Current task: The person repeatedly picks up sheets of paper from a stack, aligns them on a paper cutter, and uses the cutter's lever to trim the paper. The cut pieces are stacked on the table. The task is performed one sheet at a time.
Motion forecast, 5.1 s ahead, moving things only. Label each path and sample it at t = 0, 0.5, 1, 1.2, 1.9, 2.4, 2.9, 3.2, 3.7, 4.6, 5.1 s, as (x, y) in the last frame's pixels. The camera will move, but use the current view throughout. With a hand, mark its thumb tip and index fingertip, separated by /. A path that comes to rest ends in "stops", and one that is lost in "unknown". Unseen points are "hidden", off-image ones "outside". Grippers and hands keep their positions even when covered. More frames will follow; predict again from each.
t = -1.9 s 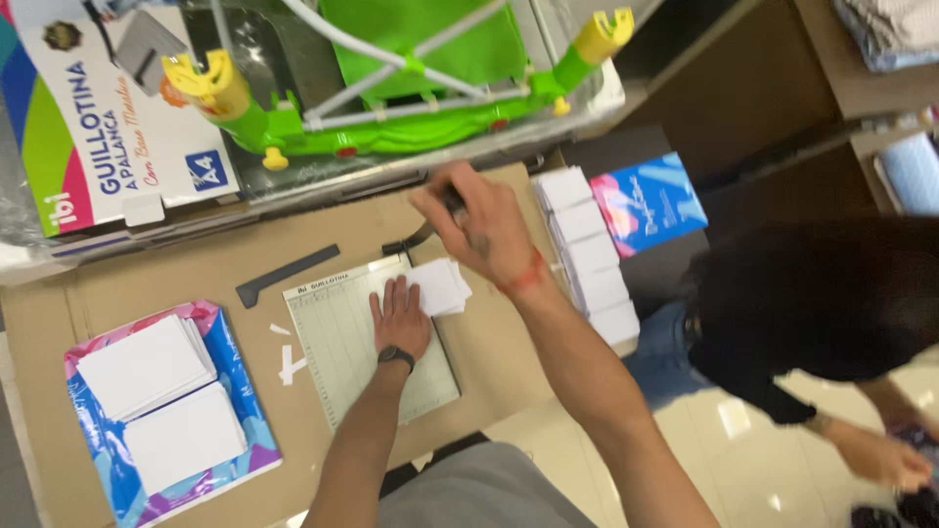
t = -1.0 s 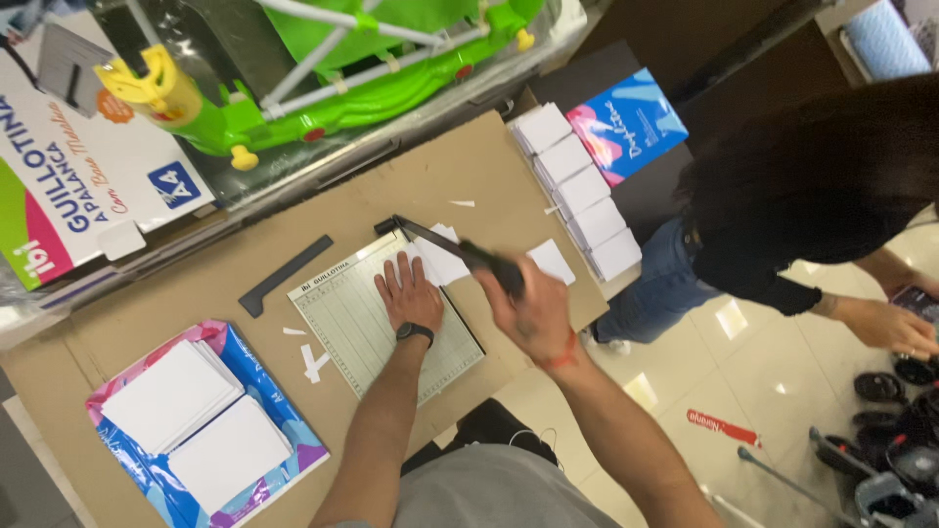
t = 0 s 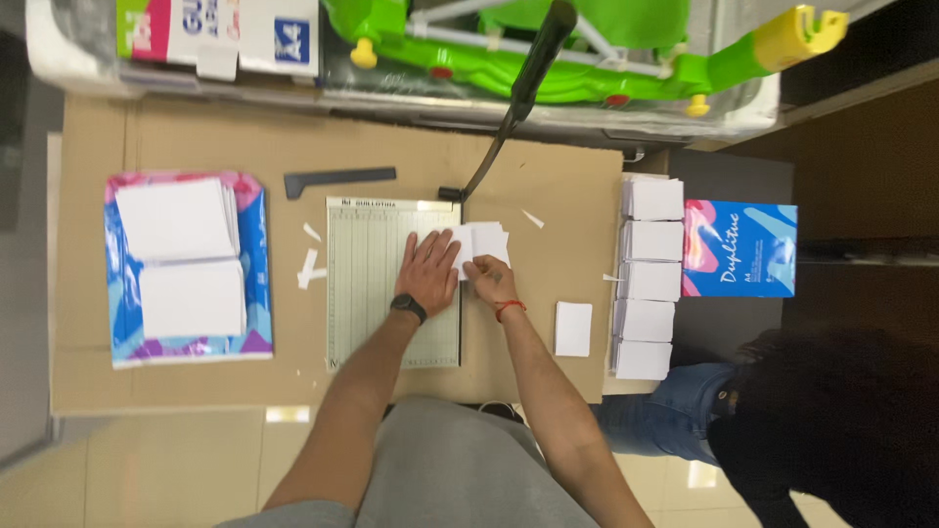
white paper sheet: (191, 299) (191, 299) (191, 299) (191, 299) (191, 299) (191, 299) (191, 299) (200, 303) (204, 299) (206, 297) (170, 328)
left hand: (458, 268)/(458, 240) (452, 269)/(460, 240) (462, 274)/(454, 237) (452, 313)/(431, 260) (281, 418)/(309, 344) (255, 382)/(287, 343) (191, 427)/(166, 385) (144, 436)/(112, 377) (181, 418)/(191, 393) (219, 425)/(221, 428) (244, 383)/(246, 358)
right hand: (467, 260)/(468, 261) (501, 268)/(501, 291) (464, 359)/(470, 355) (447, 370)/(454, 364) (270, 438)/(284, 396) (259, 414)/(265, 395) (235, 346)/(233, 330) (235, 339)/(227, 309) (229, 328)/(227, 295) (225, 331)/(230, 292) (227, 327)/(231, 330)

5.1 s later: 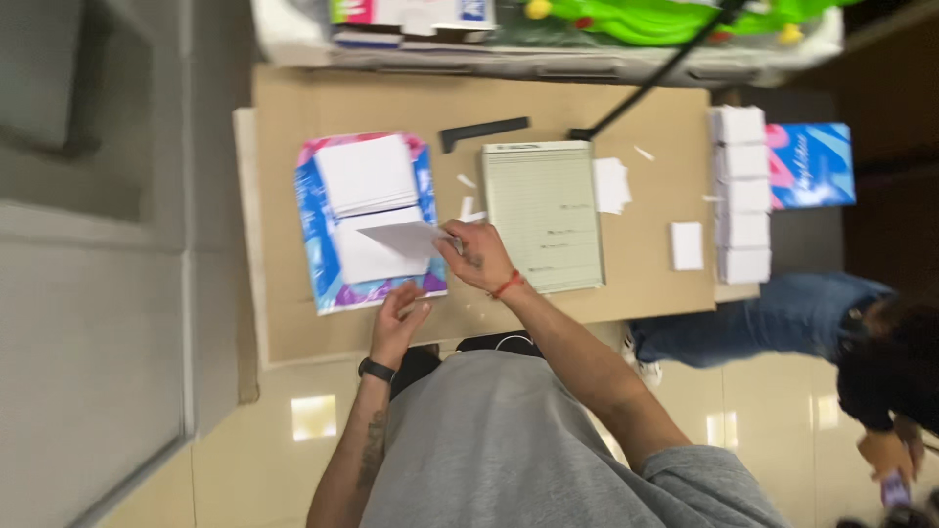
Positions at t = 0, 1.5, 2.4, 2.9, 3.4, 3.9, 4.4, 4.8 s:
white paper sheet: (406, 238) (575, 235) (599, 186) stops
left hand: (431, 305)/(422, 287) (544, 232)/(548, 227) (561, 199)/(557, 184) (566, 194)/(562, 176) stops
right hand: (440, 240)/(443, 243) (587, 233)/(587, 227) (600, 185)/(602, 187) (601, 178)/(601, 181) stops

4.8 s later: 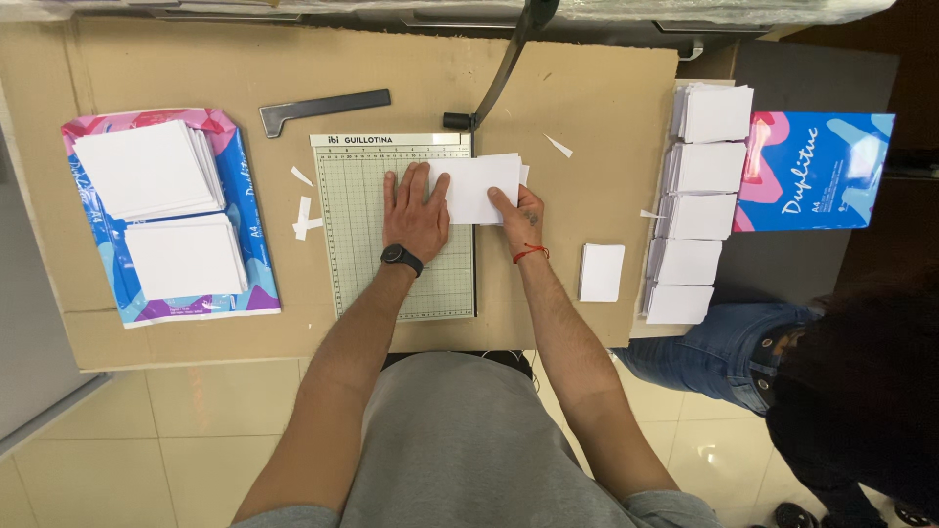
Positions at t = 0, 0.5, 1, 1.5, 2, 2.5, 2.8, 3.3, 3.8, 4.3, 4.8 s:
black paper cutter lever: (514, 51) (514, 51) (514, 51) (516, 74) (479, 245) (482, 275) (508, 166) (518, 70) stops
white paper sheet: (474, 189) (481, 189) (487, 190) (471, 192) (473, 187) (476, 191) (486, 192) (481, 199) (500, 185) (490, 188) (490, 188)
left hand: (446, 200)/(448, 174) (449, 203)/(453, 174) (454, 203)/(463, 174) (447, 203)/(454, 169) (447, 199)/(454, 169) (445, 199)/(452, 171) (450, 200)/(458, 167) (447, 208)/(449, 166) (456, 219)/(457, 170) (442, 219)/(442, 186) (366, 325)/(361, 290)
right hand: (482, 183)/(488, 185) (488, 184)/(492, 185) (533, 143)/(577, 113) outside (470, 363)/(489, 359) (480, 377)/(497, 362) (527, 168)/(560, 162) (512, 155)/(519, 139) (513, 197)/(517, 194) (498, 287)/(505, 287) (388, 296)/(399, 292)

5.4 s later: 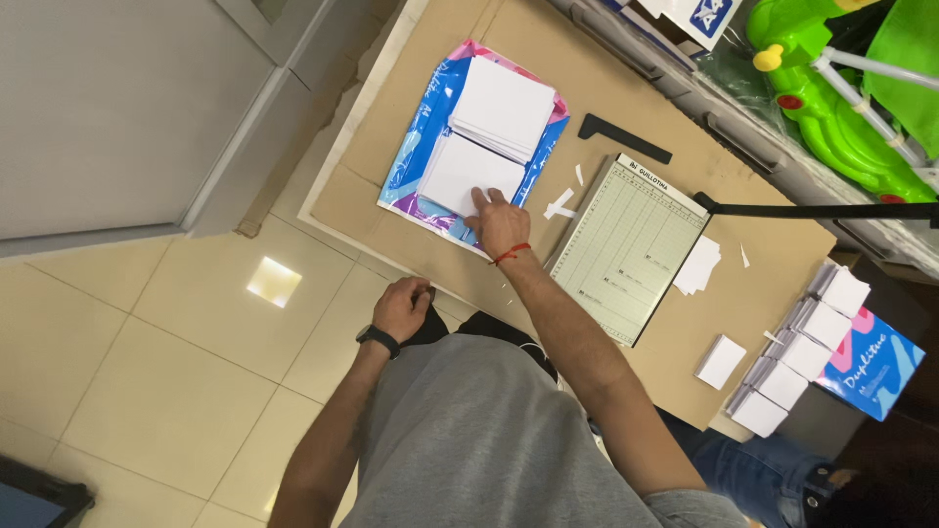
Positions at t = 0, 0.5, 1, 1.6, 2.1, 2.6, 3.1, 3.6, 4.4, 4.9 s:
white paper sheet: (469, 176) (470, 175) (473, 174) (476, 171) (471, 174) (467, 180) (601, 286) (624, 303) (688, 303) (655, 330)
left hand: (428, 292)/(428, 282) (425, 290)/(427, 278) (421, 287)/(424, 275) (435, 220)/(420, 183) (436, 214)/(426, 186) (450, 213)/(450, 184) (564, 272)/(568, 272) (594, 285)/(603, 281) (654, 308)/(646, 299) (630, 313)/(624, 301)
right hand: (466, 220)/(472, 189) (469, 215)/(473, 181) (475, 212)/(475, 182) (458, 195)/(477, 175) (456, 200)/(471, 175) (485, 190)/(499, 182) (608, 297)/(622, 294) (632, 310)/(639, 305) (683, 310)/(680, 306) (660, 332)/(655, 327)

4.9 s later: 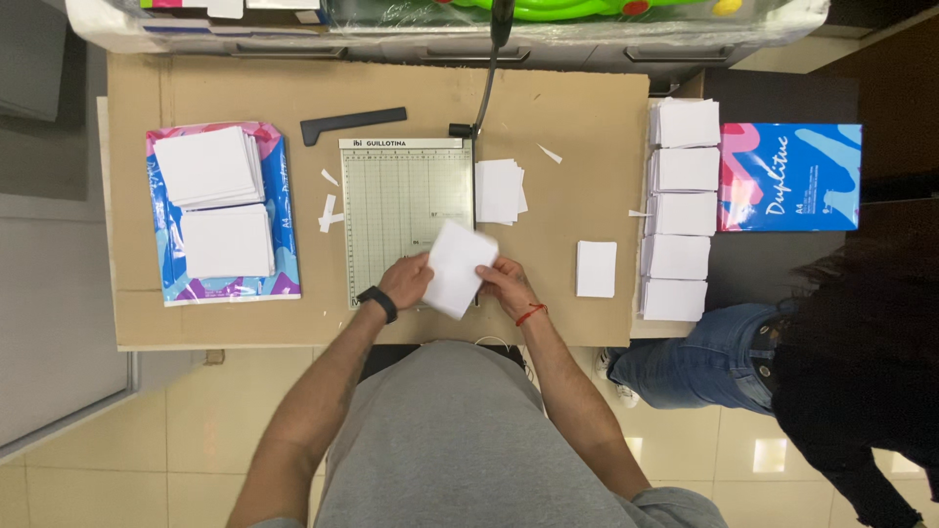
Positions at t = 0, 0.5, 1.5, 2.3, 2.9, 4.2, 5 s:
black paper cutter lever: (493, 59) (493, 59) (493, 59) (493, 59) (493, 59) (475, 237) (481, 218)
white paper sheet: (459, 267) (474, 207) (476, 187) (474, 188) (472, 187) (478, 187) (480, 183)
left hand: (434, 264)/(439, 254) (433, 220)/(432, 207) (459, 209)/(463, 186) (459, 206)/(460, 187) (458, 207)/(466, 184) (462, 210)/(469, 176) (462, 208)/(471, 175)
right hand: (471, 266)/(473, 263) (492, 209)/(496, 214) (492, 183)/(495, 184) (492, 184)/(494, 186) (490, 184)/(492, 186) (471, 332)/(485, 326) (484, 283)/(504, 268)

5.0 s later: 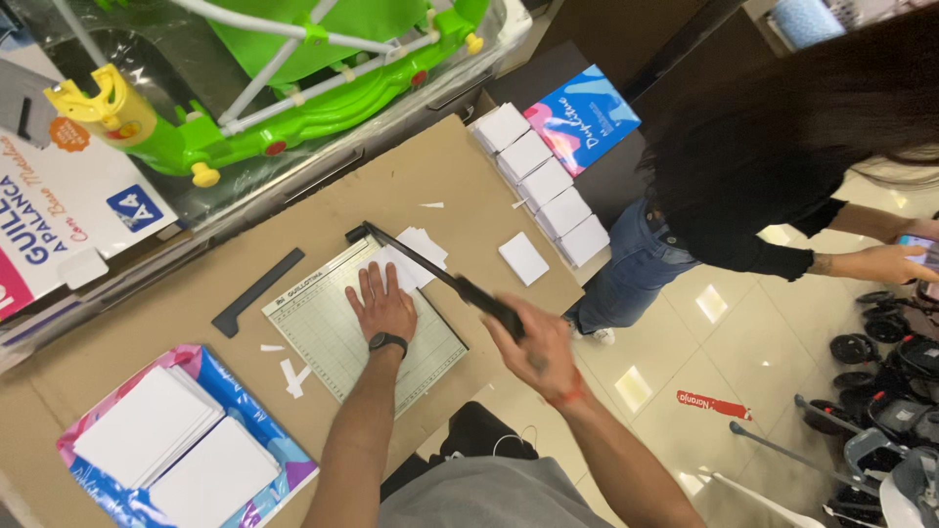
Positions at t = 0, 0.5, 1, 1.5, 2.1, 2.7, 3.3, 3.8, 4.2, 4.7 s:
black paper cutter lever: (448, 279) (365, 152) (371, 159) stops
pile of small white paper pieces: (423, 254) (423, 254) (423, 254) (411, 265) (492, 331) (492, 338) (388, 344) (394, 339) (392, 340) (384, 344)
left hand: (402, 292)/(389, 263) (398, 283)/(383, 254) (390, 299)/(375, 273) (411, 267)/(396, 236) (504, 335)/(485, 302) (490, 334)/(489, 326) (382, 359)/(375, 344) (380, 340)/(385, 337) (389, 352)/(384, 335) (387, 349)/(383, 336)
right hand: (482, 324)/(487, 302) (356, 109)/(382, 114) (415, 279)/(415, 274) (434, 261)/(434, 259) (531, 353)/(531, 358) (525, 323)/(522, 317) (411, 334)/(399, 322) (405, 319)/(401, 321) (408, 335)/(398, 323) (410, 327)/(401, 324)

